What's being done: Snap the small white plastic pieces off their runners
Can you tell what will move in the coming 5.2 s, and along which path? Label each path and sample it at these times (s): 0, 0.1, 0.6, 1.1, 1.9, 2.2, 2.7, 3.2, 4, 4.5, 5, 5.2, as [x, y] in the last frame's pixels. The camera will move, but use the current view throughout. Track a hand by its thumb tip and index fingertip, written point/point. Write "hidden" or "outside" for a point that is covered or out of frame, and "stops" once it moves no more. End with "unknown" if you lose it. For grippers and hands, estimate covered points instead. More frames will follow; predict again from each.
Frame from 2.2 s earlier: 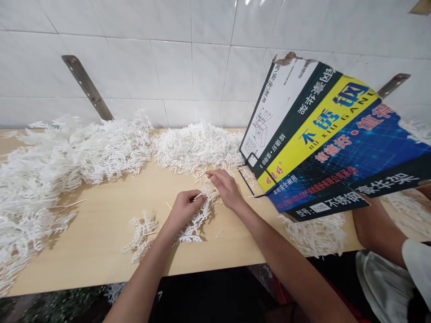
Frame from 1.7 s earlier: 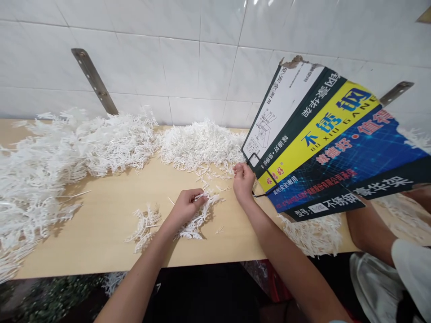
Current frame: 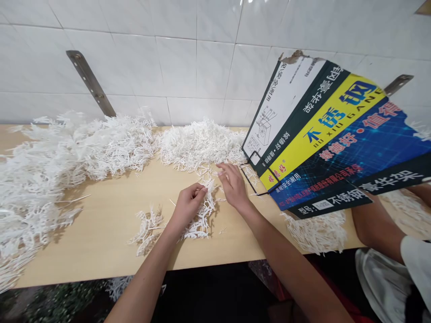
white plastic branched runner: [205, 202] [206, 201] [199, 208] [203, 201] [203, 204] [202, 203] [204, 202] [201, 202] [203, 203] [201, 198] stops
left hand: [207, 188]/[206, 194] [206, 188]/[206, 193] [202, 191]/[200, 197] [201, 185]/[200, 189] [200, 189]/[198, 196] [199, 184]/[198, 188] [198, 183]/[197, 189] [199, 184]/[197, 191] [197, 186]/[195, 194] [193, 182]/[194, 185] [189, 186]/[190, 190] [189, 181]/[191, 184]
right hand: [219, 172]/[215, 169] [210, 178]/[209, 180] [236, 158]/[235, 169] [203, 182]/[199, 180] [217, 170]/[212, 171] [202, 187]/[200, 185] [204, 186]/[206, 183] [199, 193]/[198, 187] [225, 167]/[219, 171] [202, 184]/[198, 181] [228, 165]/[223, 167] [210, 177]/[202, 175]

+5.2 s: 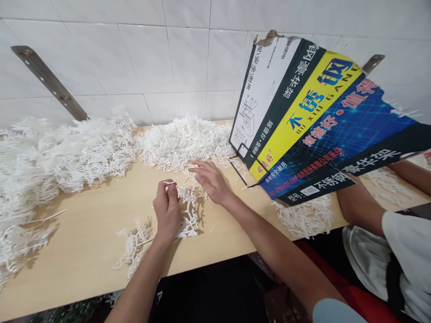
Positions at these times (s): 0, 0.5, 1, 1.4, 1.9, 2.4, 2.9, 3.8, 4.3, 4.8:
white plastic branched runner: [187, 200] [186, 200] [185, 200] [185, 199] [192, 197] [190, 201] [188, 203] [191, 203] [181, 196] [187, 187]
left hand: [174, 183]/[176, 185] [175, 185]/[178, 191] [171, 185]/[176, 193] [178, 183]/[181, 190] [195, 190]/[194, 199] [193, 189]/[189, 202] [190, 189]/[191, 198] [193, 191]/[194, 199] [175, 182]/[179, 188] [193, 188]/[188, 202]
right hand: [195, 176]/[188, 174] [210, 164]/[206, 176] [212, 163]/[210, 168] [184, 201]/[179, 193] [205, 168]/[202, 172] [190, 185]/[190, 189] [207, 166]/[202, 163] [209, 163]/[205, 172] [183, 198]/[192, 199] [194, 178]/[193, 174]

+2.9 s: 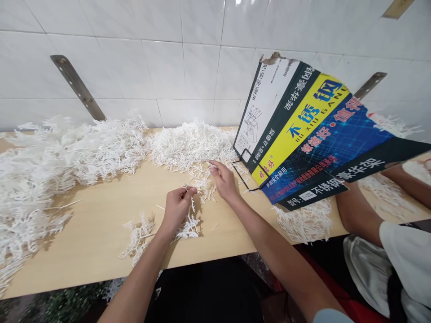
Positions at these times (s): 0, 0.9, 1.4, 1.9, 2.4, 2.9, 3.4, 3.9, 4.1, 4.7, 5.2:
white plastic branched runner: [193, 201] [196, 201] [187, 194] [193, 185] [147, 182] [154, 193] [163, 206] [169, 200] hidden hidden hidden
white plastic sprig with toothed leaves: [138, 237] [138, 237] [138, 237] [138, 237] [154, 234] [168, 231] [194, 229] stops
white plastic leafy sprig: [188, 229] [188, 229] [188, 229] [188, 229] [178, 229] [188, 198] [200, 184] [202, 183] [200, 182] [192, 193] [182, 187]
left hand: [196, 188]/[195, 197] [199, 190]/[198, 198] [183, 180]/[186, 187] [199, 187]/[193, 199] [156, 173]/[159, 182] [158, 195]/[163, 187] [177, 200]/[170, 205] [170, 201]/[174, 197] [181, 208]/[178, 216] [179, 207]/[187, 203] [184, 202]/[185, 205]
right hand: [212, 168]/[208, 165] [214, 165]/[210, 173] [189, 195]/[197, 197] [201, 177]/[200, 174] [175, 233]/[171, 225] [187, 201]/[186, 190] [200, 181]/[203, 176] [202, 179]/[205, 175] [200, 179]/[204, 169] [196, 185]/[193, 186] [192, 187]/[188, 186]

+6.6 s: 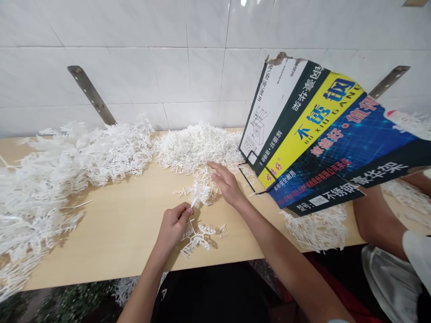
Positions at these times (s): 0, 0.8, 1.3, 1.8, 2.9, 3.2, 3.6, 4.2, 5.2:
white plastic leafy sprig: [200, 194] [191, 192] [186, 190] [191, 192] [174, 187] [189, 192] [191, 189] [192, 192] [185, 192]
left hand: [191, 207]/[189, 218] [186, 205]/[184, 214] [183, 201]/[181, 210] [182, 203]/[179, 212] [177, 201]/[175, 210] [185, 203]/[182, 212] [184, 201]/[183, 209] [181, 200]/[179, 207] [184, 201]/[184, 208]
right hand: [212, 176]/[205, 168] [228, 165]/[224, 162] [195, 198]/[192, 198] [221, 167]/[215, 170] [221, 167]/[213, 168] [196, 196]/[190, 173] [197, 199]/[195, 196] [195, 203]/[200, 208] [186, 203]/[192, 206]

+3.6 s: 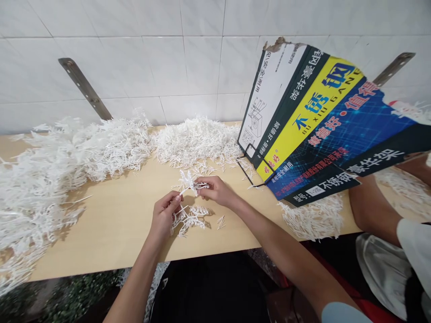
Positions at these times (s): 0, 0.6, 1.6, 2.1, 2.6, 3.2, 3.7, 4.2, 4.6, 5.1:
white plastic leafy sprig: [189, 183] [190, 185] [183, 186] [187, 184] [186, 181] [188, 184] [181, 186] [186, 194] [191, 194] [193, 196]
left hand: [182, 195]/[181, 202] [179, 194]/[178, 201] [182, 194]/[183, 201] [183, 195]/[185, 202] [181, 194]/[180, 203] [183, 195]/[183, 205] [183, 196]/[184, 205] [173, 197]/[176, 203] [175, 198]/[179, 204] [178, 199]/[180, 207]
right hand: [195, 192]/[193, 190] [193, 196]/[199, 202] [184, 197]/[191, 199] [183, 200]/[187, 197] [195, 184]/[197, 196] [202, 203]/[188, 181] [186, 193]/[195, 199] [196, 188]/[205, 198] [203, 185]/[213, 194] [207, 191]/[221, 196]

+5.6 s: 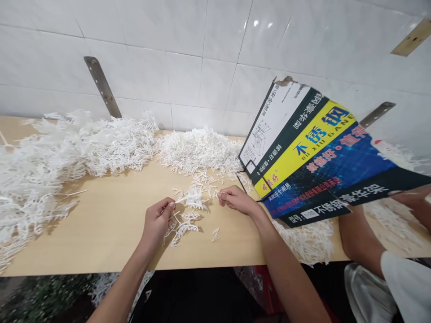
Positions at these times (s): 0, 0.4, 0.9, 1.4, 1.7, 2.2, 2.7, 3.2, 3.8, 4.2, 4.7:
white plastic leafy sprig: [193, 197] [194, 202] [181, 189] [192, 196] [195, 201] [199, 197] [201, 201] [202, 199] [201, 195] [201, 196] [197, 199]
left hand: [176, 202]/[174, 211] [179, 206]/[180, 211] [176, 201]/[174, 211] [185, 207]/[182, 216] [182, 206]/[178, 217] [187, 209]/[185, 219] [186, 207]/[184, 218] [188, 211]/[183, 222] [186, 207]/[182, 217] [189, 210]/[184, 221] [184, 210]/[179, 221]
right hand: [217, 193]/[223, 205] [214, 192]/[215, 199] [217, 184]/[217, 191] [197, 209]/[192, 206] [222, 179]/[220, 183] [208, 193]/[200, 187] [199, 205]/[206, 209] [212, 191]/[221, 202] [215, 187]/[207, 180] [209, 189]/[210, 198] [228, 176]/[224, 188]

